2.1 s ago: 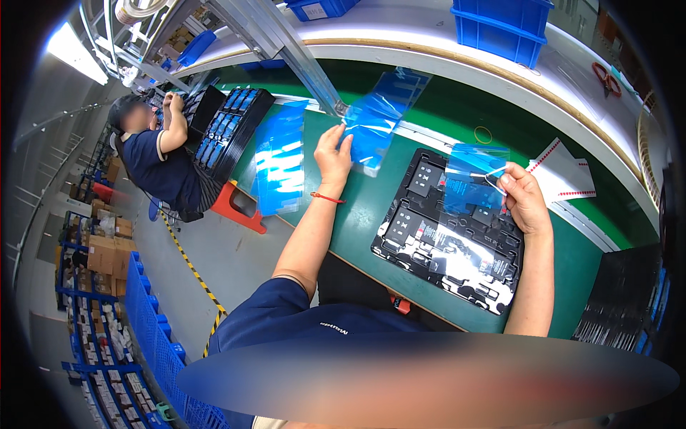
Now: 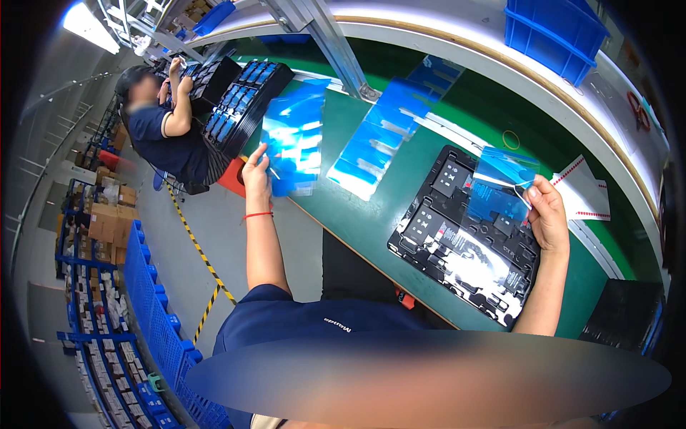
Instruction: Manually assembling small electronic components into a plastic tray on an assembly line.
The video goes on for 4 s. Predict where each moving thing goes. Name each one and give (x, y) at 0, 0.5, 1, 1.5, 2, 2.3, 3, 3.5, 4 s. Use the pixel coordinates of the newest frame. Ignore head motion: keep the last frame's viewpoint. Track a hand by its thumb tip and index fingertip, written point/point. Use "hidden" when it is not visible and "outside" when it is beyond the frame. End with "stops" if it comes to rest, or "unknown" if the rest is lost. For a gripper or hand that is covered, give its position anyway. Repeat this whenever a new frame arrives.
blue film sheet: hidden hidden (392, 125) (297, 116) (301, 137) hidden hidden hidden hidden
blue film sheet: hidden hidden hidden hidden hidden hidden (364, 128) (267, 64) (304, 139)
left hand: (267, 150)/(263, 136) (367, 145)/(350, 127) (372, 145)/(366, 127) (293, 123)/(274, 110) (300, 148)/(280, 135) (375, 157)/(365, 135) (337, 119)/(331, 106) (267, 101)/(253, 95) (294, 151)/(281, 143)

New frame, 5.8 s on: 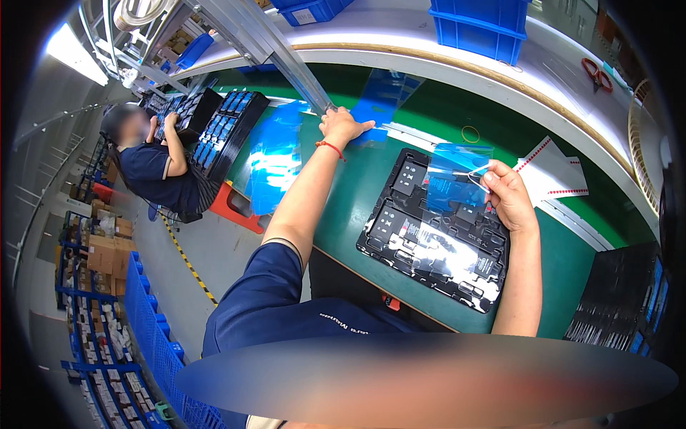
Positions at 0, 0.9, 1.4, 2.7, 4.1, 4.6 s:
long fanned stack of blue film sheets: (377, 105) (344, 119) (147, 211) (167, 247) (161, 235) (135, 259)
left hand: (373, 125)/(341, 114) (318, 139)/(319, 124) (145, 217)/(146, 214) (148, 242)/(154, 248) (158, 244)/(158, 251) (274, 159)/(251, 151)

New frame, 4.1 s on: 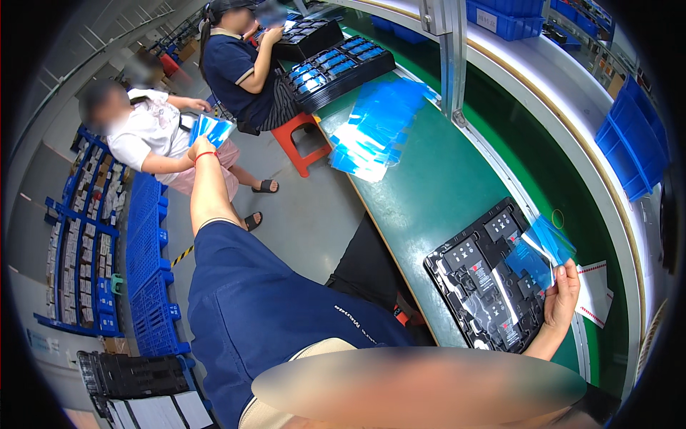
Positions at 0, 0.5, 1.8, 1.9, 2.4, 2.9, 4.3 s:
clear backing sheet with blue films: (527, 264) (526, 260) (521, 267) (521, 270) (519, 252) (512, 251) (493, 238)
long fanned stack of blue film sheets: (211, 132) (172, 143) hidden hidden hidden hidden hidden
loose pile of blue film sheets: (377, 128) (377, 128) (486, 161) stops
left hand: (201, 139)/(197, 146) (373, 123)/(351, 102) (505, 165)/(493, 128) (508, 163)/(501, 128) (516, 238)/(539, 201) (507, 244)/(528, 227) (497, 218)/(512, 205)
right hand: (562, 264)/(563, 257) (561, 262)/(562, 255) (556, 263)/(554, 255) (557, 265)/(555, 256) (555, 252)/(552, 246) (530, 267)/(539, 260) (552, 304)/(552, 308)

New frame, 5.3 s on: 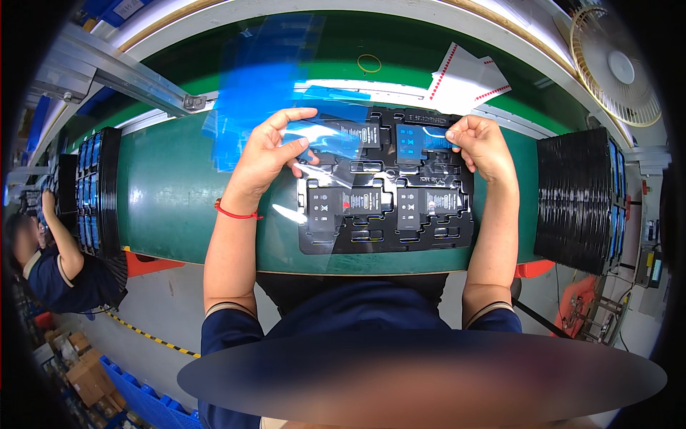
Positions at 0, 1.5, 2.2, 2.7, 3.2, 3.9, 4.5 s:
clear backing sheet with blue films: (330, 159) (333, 172) (239, 144) (239, 140) (238, 143) (234, 142) (331, 172)
left hand: (311, 141)/(313, 114) (321, 147)/(310, 149) (288, 119)/(285, 102) (307, 125)/(303, 110) (324, 144)/(302, 111) (309, 131)/(295, 104) (328, 159)/(333, 123)
right hand: (449, 134)/(451, 137) (374, 144)/(379, 137) (367, 127)/(375, 130) (367, 127)/(375, 130) (366, 129)/(373, 132) (384, 118)/(403, 106) (359, 154)/(360, 138)

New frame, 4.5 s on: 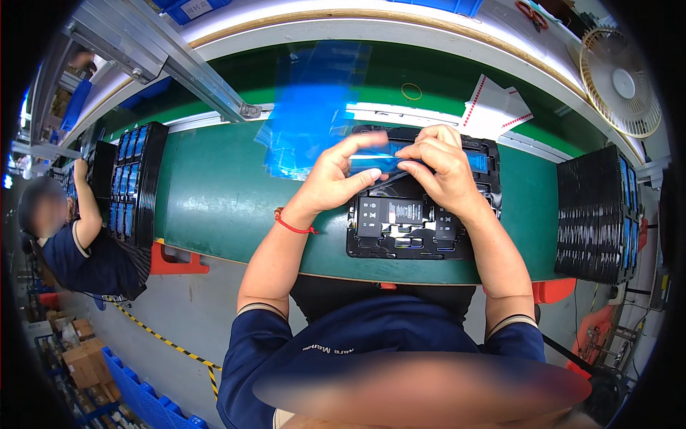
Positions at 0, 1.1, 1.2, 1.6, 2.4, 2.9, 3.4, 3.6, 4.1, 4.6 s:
clear backing sheet with blue films: (381, 182) (363, 163) (356, 157) (353, 164) (354, 163) (357, 161) (385, 166) (380, 162) (378, 168) (366, 157)
small blue protective film: (377, 162) (472, 209) (467, 215) (460, 218) (457, 218) (455, 220) (470, 216) stops
small blue protective film: hidden hidden hidden hidden hidden hidden hidden (380, 146) (426, 130) (462, 119)
left hand: (379, 171)/(385, 139) (332, 144)/(341, 131) (319, 135)/(319, 114) (326, 144)/(312, 102) (329, 145)/(316, 102) (334, 148)/(320, 103) (366, 162)/(345, 109) (374, 172)/(358, 117) (377, 168)/(379, 121) (323, 120)/(332, 126)
right hand: (405, 168)/(407, 154) (495, 209)/(497, 212) (494, 212)/(498, 218) (483, 213)/(489, 218) (480, 214)/(487, 219) (477, 215)/(484, 220) (457, 184)/(467, 181) (385, 176)/(386, 158) (392, 163)/(387, 157) (473, 119)/(465, 116)

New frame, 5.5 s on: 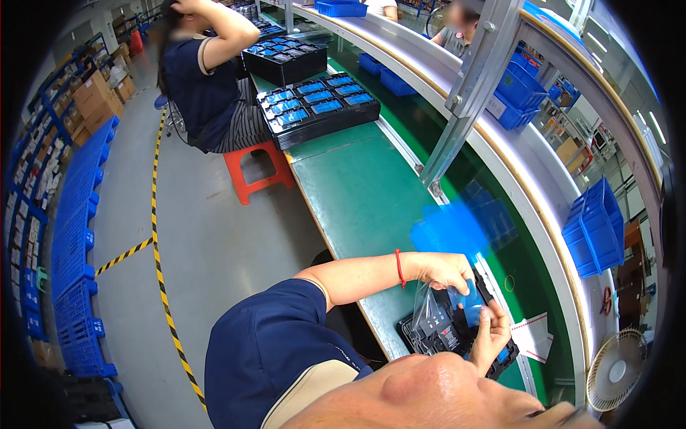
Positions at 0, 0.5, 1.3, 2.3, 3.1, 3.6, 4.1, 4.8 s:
clear backing sheet with blue films: (431, 307) (435, 300) (434, 292) (411, 289) (397, 282) (402, 271) (414, 300) hidden
small blue protective film: (471, 301) (473, 298) (477, 308) (437, 332) (433, 331) (438, 326) (438, 330) hidden
left hand: (465, 293)/(468, 297) (466, 290)/(471, 294) (460, 283)/(471, 282) (435, 270)/(449, 273) (428, 299)/(440, 306) (426, 301)/(435, 309) (440, 292)/(453, 293) (460, 353)/(472, 336)
right hand: (487, 311)/(503, 300) (480, 310)/(485, 310) (489, 326)/(490, 329) (457, 342)/(457, 346) (453, 342)/(455, 347) (454, 338)/(455, 343) (457, 347)/(469, 348) (449, 425)/(450, 420)

